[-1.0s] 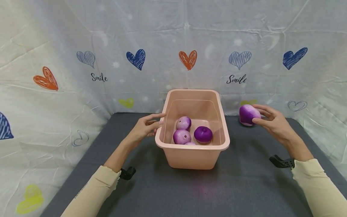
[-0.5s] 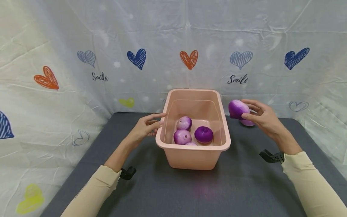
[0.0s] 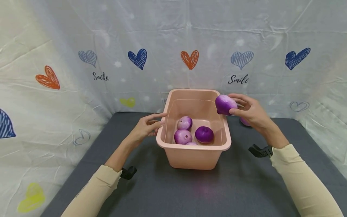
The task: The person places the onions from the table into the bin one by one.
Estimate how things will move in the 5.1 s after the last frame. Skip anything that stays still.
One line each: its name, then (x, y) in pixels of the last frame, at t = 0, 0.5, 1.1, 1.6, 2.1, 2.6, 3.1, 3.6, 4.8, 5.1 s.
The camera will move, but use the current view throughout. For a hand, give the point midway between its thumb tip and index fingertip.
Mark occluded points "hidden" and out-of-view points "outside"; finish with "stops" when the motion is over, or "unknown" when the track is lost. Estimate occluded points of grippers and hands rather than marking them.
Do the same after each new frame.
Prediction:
purple and white onion: (226, 105) (213, 105) (203, 144) stops
light purple onion: (246, 122) (246, 122) (246, 122) (246, 122) (246, 122) (246, 122) (246, 122) (246, 122) (251, 120) (253, 120)
right hand: (216, 104) (204, 104) (215, 105) (234, 111) (248, 117) (249, 119) (244, 118) (239, 116) stops

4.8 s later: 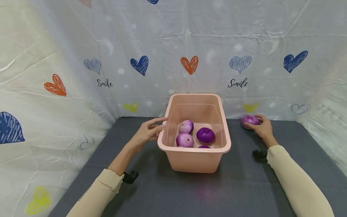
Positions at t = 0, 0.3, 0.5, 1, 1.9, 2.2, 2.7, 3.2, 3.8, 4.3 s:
light purple onion: (250, 122) (251, 121) (253, 121) (256, 121) (263, 121) (256, 119) (237, 113) (219, 110) (210, 109) (197, 139)
right hand: (238, 119) (240, 118) (241, 118) (245, 118) (252, 119) (245, 116) (227, 110) (209, 108) (201, 106) (206, 107)

